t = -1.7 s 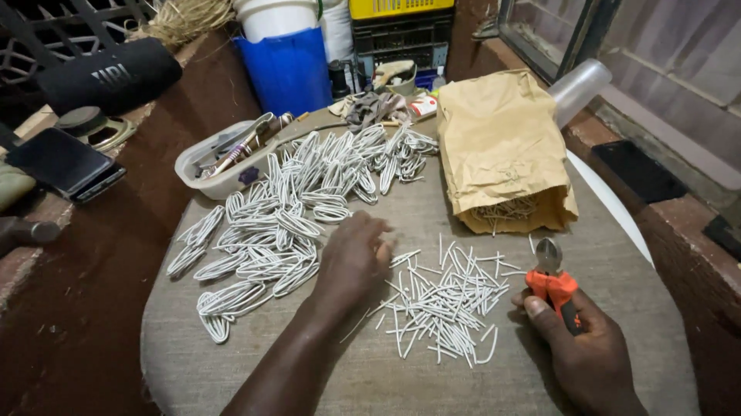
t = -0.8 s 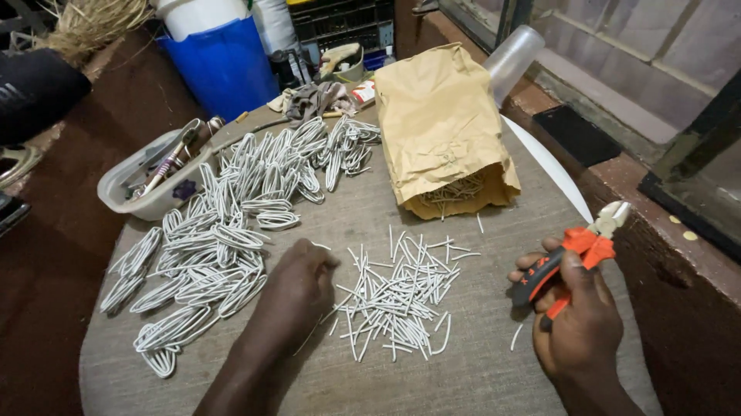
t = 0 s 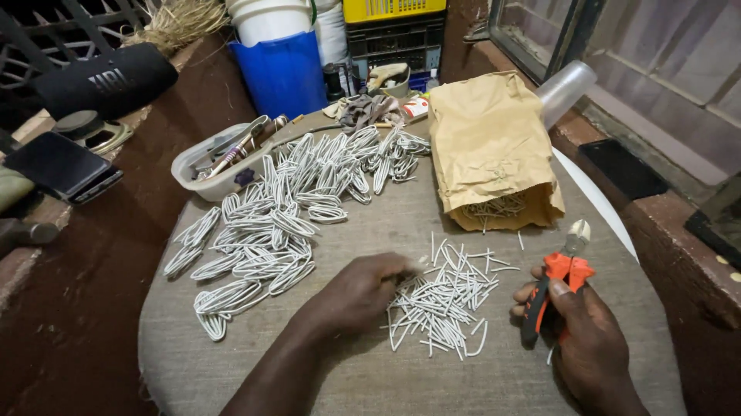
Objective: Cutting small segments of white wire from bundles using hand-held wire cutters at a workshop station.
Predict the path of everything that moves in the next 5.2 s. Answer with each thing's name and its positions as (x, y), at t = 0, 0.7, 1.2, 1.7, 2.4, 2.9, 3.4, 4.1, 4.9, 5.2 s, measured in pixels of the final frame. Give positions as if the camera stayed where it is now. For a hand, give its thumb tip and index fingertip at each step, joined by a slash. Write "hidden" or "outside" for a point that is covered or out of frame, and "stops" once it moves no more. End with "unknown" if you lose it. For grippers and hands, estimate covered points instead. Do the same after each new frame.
orange-handled wire cutters: (564, 273) (585, 273) (581, 265) (362, 328) (368, 339) stops
bunch of short white wire segments: (445, 300) (471, 300) (459, 297) (459, 297) (438, 308) (432, 300) (477, 257) (466, 311) stops
left hand: (394, 277)/(424, 286) (460, 237)/(463, 258) (415, 217)/(456, 227) (399, 279)/(374, 292) (408, 335)/(412, 326) (415, 291)/(416, 299) (456, 210)/(453, 187) (456, 197)/(452, 193) (423, 268)/(419, 265) (450, 280)/(464, 260)
right hand: (559, 281)/(536, 274) (581, 282)/(551, 271) (576, 278)/(548, 263) (357, 371)/(372, 323) (429, 357)/(439, 265) (436, 315)/(427, 291) (462, 261)/(462, 259) (477, 178)/(480, 183) (502, 287)/(499, 274) (489, 273)/(486, 274)

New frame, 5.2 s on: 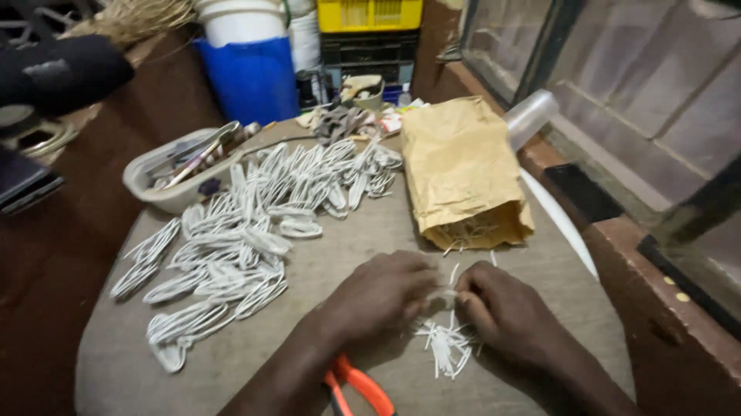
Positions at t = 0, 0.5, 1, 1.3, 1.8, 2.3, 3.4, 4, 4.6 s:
bunch of short white wire segments: (446, 339) (443, 334) (437, 328) (437, 331) (436, 325) (482, 290) (468, 230) stops
left hand: (429, 305)/(443, 285) (375, 297)/(392, 303) (408, 304)/(421, 314) (398, 285)/(405, 292) (395, 290)/(400, 293) (400, 295)/(400, 291) (400, 339)/(390, 325) (428, 323)/(419, 325) (423, 313)/(418, 315)
right hand: (465, 297)/(463, 297) (512, 283)/(494, 270) (454, 334)/(448, 307) (432, 409)/(449, 288) (413, 340)/(438, 322) (464, 238)/(459, 258) (496, 266)/(505, 260) (481, 346)/(479, 303) (461, 346)/(453, 303)

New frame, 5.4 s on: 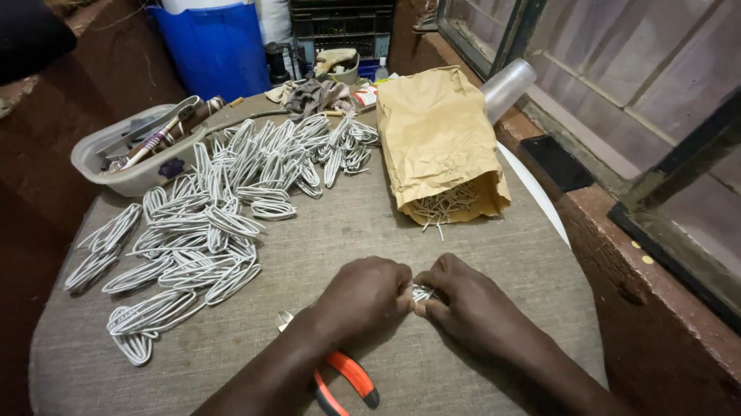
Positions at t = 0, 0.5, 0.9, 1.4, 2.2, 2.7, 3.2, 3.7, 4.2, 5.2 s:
left hand: (410, 300)/(395, 309) (398, 280)/(387, 264) (388, 279)/(390, 274) (409, 295)/(395, 305) (394, 282)/(388, 290) (395, 284)/(391, 293) (396, 285)/(388, 297) (398, 289)/(395, 289) (401, 288)/(394, 292) (397, 290)/(395, 282)
right hand: (415, 306)/(413, 294) (421, 276)/(423, 284) (450, 218)/(447, 221) (424, 294)/(426, 303) (430, 237)/(462, 240) (458, 232)/(462, 244) (450, 227)/(451, 238) (459, 231)/(460, 233) (459, 246)/(460, 247) (440, 213)/(442, 223)

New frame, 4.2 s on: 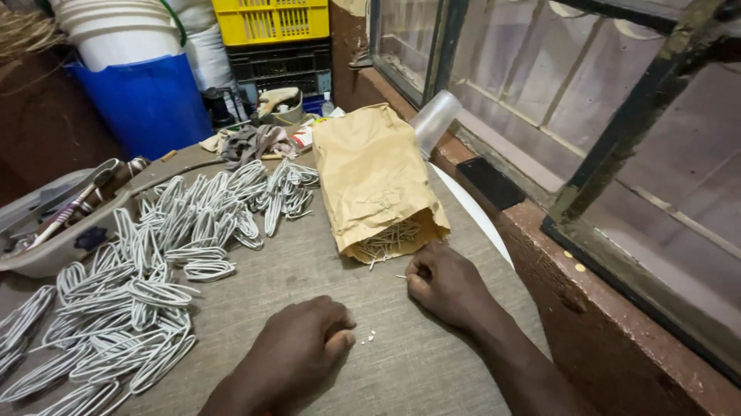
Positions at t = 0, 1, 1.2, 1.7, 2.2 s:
right hand: (410, 280)/(411, 280) (389, 247)/(393, 256) (394, 248)/(392, 244) (406, 262)/(404, 256) (390, 279)/(388, 274)

